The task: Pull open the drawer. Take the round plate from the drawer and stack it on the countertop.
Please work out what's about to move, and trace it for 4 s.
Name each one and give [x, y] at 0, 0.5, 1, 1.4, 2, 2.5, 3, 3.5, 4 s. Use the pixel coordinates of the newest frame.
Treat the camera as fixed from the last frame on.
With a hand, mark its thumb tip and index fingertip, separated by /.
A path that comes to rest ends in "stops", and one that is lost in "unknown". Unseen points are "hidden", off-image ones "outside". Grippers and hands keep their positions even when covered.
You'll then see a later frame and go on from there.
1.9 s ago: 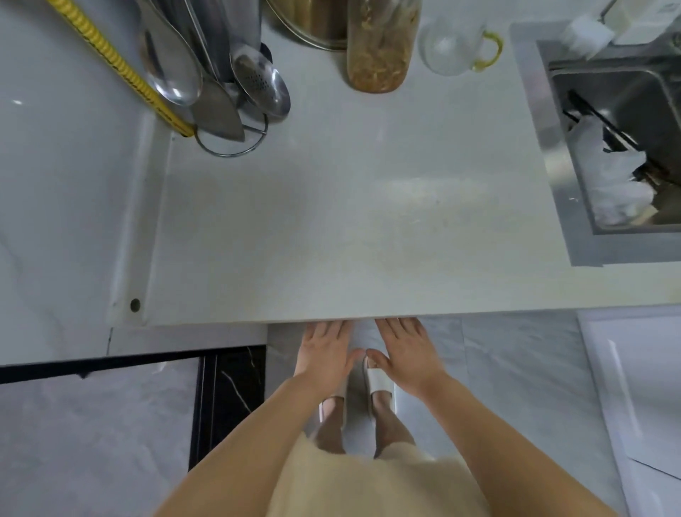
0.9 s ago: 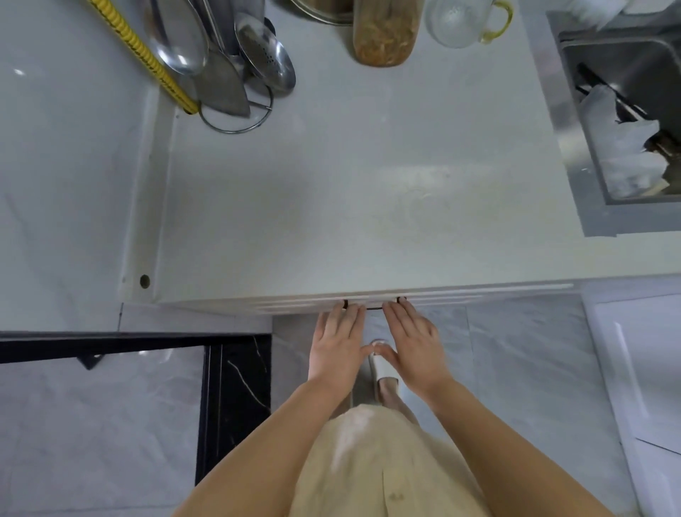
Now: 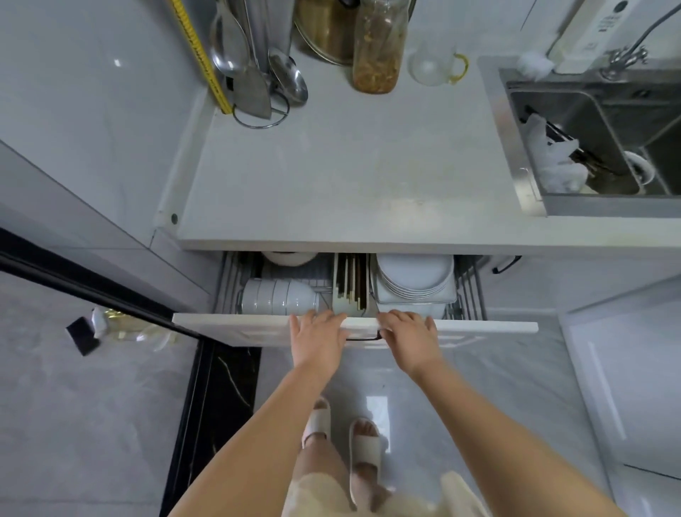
white drawer with wire dish rack: [353, 296] [350, 322] [348, 340] [349, 339] [342, 345] stops
round white plate: [414, 267] [414, 267] [414, 267] [414, 267] [414, 267] [458, 294] [444, 298] [442, 302] [342, 247]
left hand: [345, 324]/[344, 308] [336, 370]/[343, 371] [336, 418]/[343, 418] [339, 416]/[345, 420] [382, 351]/[387, 352] [384, 321]/[375, 310] [382, 323]/[384, 312] [379, 313]/[384, 299] [281, 255]/[282, 239]
right hand: [385, 325]/[378, 315] [384, 374]/[381, 372] [383, 424]/[382, 415] [387, 419]/[381, 417] [451, 365]/[449, 359] [456, 336]/[458, 326] [464, 335]/[459, 320] [473, 327]/[467, 308] [398, 251]/[391, 228]

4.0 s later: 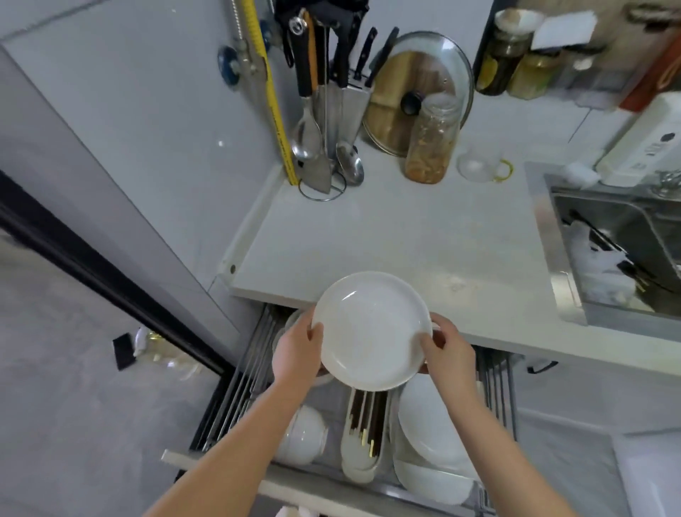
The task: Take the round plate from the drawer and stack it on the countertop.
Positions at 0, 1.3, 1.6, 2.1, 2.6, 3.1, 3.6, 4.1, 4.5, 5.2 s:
round white plate: [372, 330] [297, 246] [297, 247] [293, 243] stops
round white plate: [431, 418] [431, 418] [431, 418] [431, 418] [431, 418] [446, 415] [443, 416] [451, 412] [430, 395] [322, 278]
left hand: [317, 322]/[320, 306] [247, 257]/[266, 247] [248, 252]/[264, 241] [275, 277]/[270, 267] [387, 375]/[382, 374] [407, 415]/[393, 396] [403, 420]/[395, 394] [404, 411]/[408, 389] [378, 397]/[383, 371] [265, 285]/[275, 262]
right hand: [426, 337]/[421, 314] [333, 261]/[324, 242] [332, 264]/[325, 247] [334, 278]/[336, 268] [422, 384]/[418, 374] [489, 454]/[485, 449] [485, 441]/[488, 418] [497, 445]/[491, 409] [479, 426]/[477, 386] [369, 294]/[374, 270]

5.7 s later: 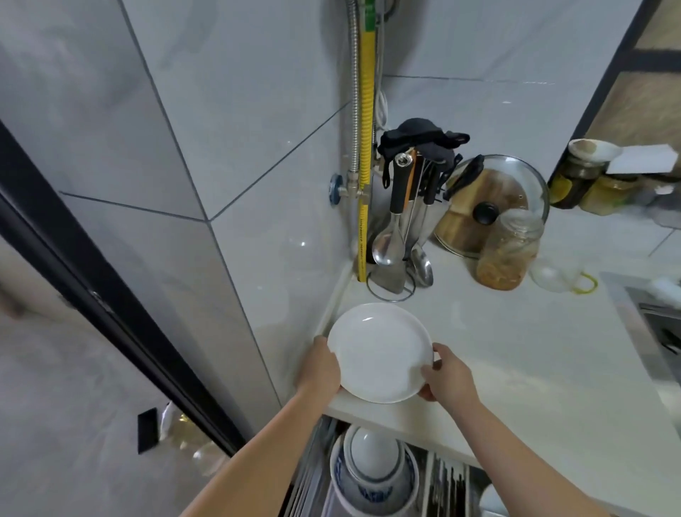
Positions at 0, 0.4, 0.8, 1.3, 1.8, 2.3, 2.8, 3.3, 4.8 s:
round white plate: outside outside outside outside outside outside outside outside [389, 351]
left hand: [328, 356]/[331, 350] [328, 353]/[332, 353] [329, 356]/[331, 354] [344, 381]/[344, 386] outside outside outside outside [332, 352]/[340, 354]
right hand: [431, 371]/[427, 350] [425, 367]/[415, 350] [423, 370]/[415, 359] [424, 389]/[422, 376] outside outside outside outside [444, 362]/[442, 350]

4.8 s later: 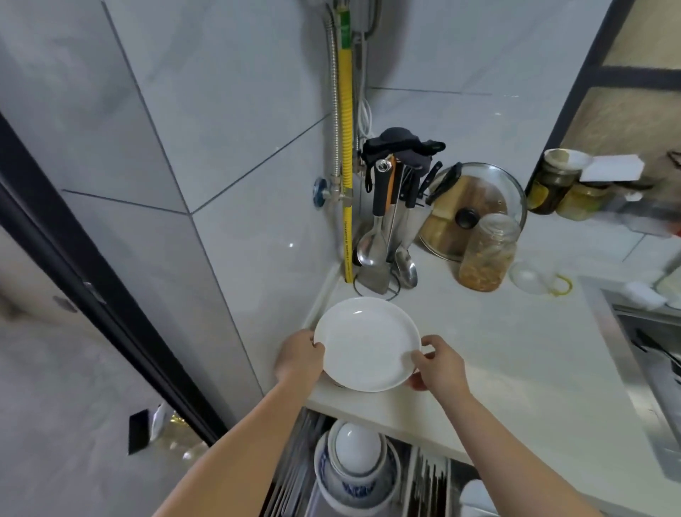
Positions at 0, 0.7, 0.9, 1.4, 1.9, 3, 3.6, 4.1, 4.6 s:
round white plate: hidden hidden hidden outside outside outside outside [435, 503] [375, 367]
left hand: [313, 345]/[321, 347] [309, 342]/[308, 349] [307, 343]/[307, 350] [319, 374]/[322, 373] [420, 513]/outside outside outside [369, 510]/[369, 471] [314, 366]/[314, 355]
right hand: [418, 355]/[417, 344] [400, 351]/[398, 345] [399, 352]/[399, 346] [405, 383]/[401, 381] outside outside outside outside [430, 381]/[430, 368]

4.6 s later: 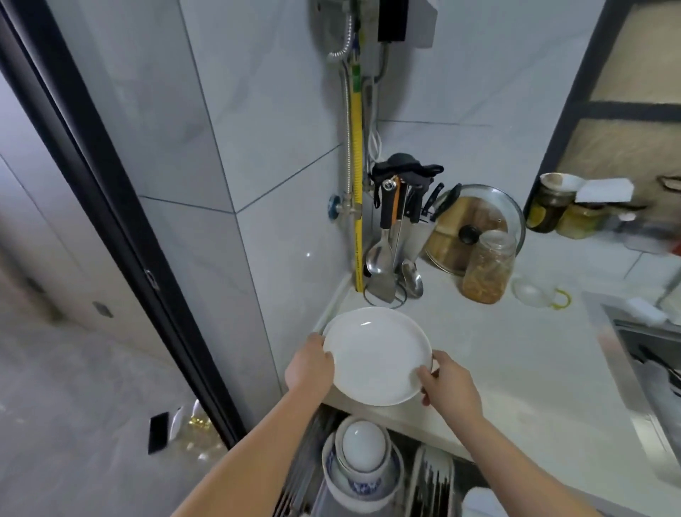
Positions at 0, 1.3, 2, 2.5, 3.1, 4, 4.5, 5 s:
round white plate: [377, 356] [364, 341] [358, 333] stops
round white plate: outside outside outside outside outside outside [411, 449] [376, 347]
left hand: [323, 350]/[324, 343] [325, 332]/[321, 331] [408, 465]/[402, 468] outside outside outside/[430, 512] [360, 457]/[362, 432] [321, 345]/[322, 340]
right hand: [423, 366]/[424, 357] [399, 340]/[405, 343] [467, 477]/[469, 480] outside outside outside [469, 478]/[478, 464] [422, 363]/[429, 358]

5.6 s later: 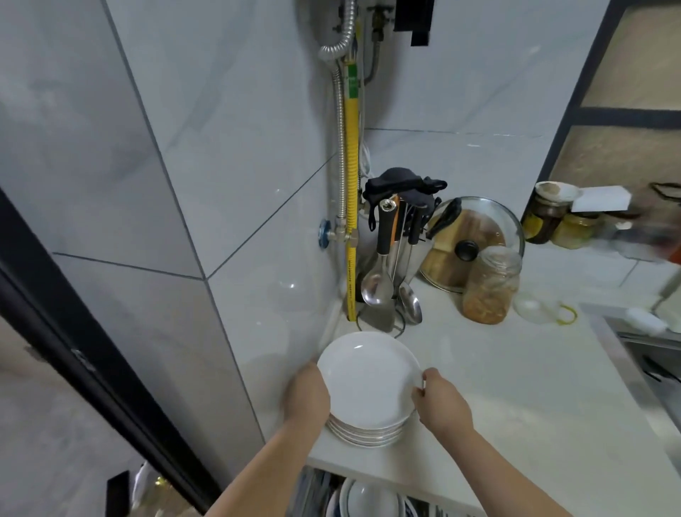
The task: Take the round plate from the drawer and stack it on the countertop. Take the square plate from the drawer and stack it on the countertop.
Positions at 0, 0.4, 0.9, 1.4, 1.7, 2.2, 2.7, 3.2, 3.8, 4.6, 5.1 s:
square white plate: outside outside outside outside outside outside outside outside outside [471, 439] [469, 433]
left hand: [314, 378]/[315, 376] [315, 382]/[316, 379] [326, 391]/[322, 400] outside outside outside outside outside outside [424, 444]/[425, 430] [431, 446]/[420, 423]
right hand: [420, 387]/[426, 388] [416, 390]/[422, 386] [416, 401]/[419, 397] outside outside outside outside outside outside [555, 477]/[543, 467] [552, 478]/[545, 469]

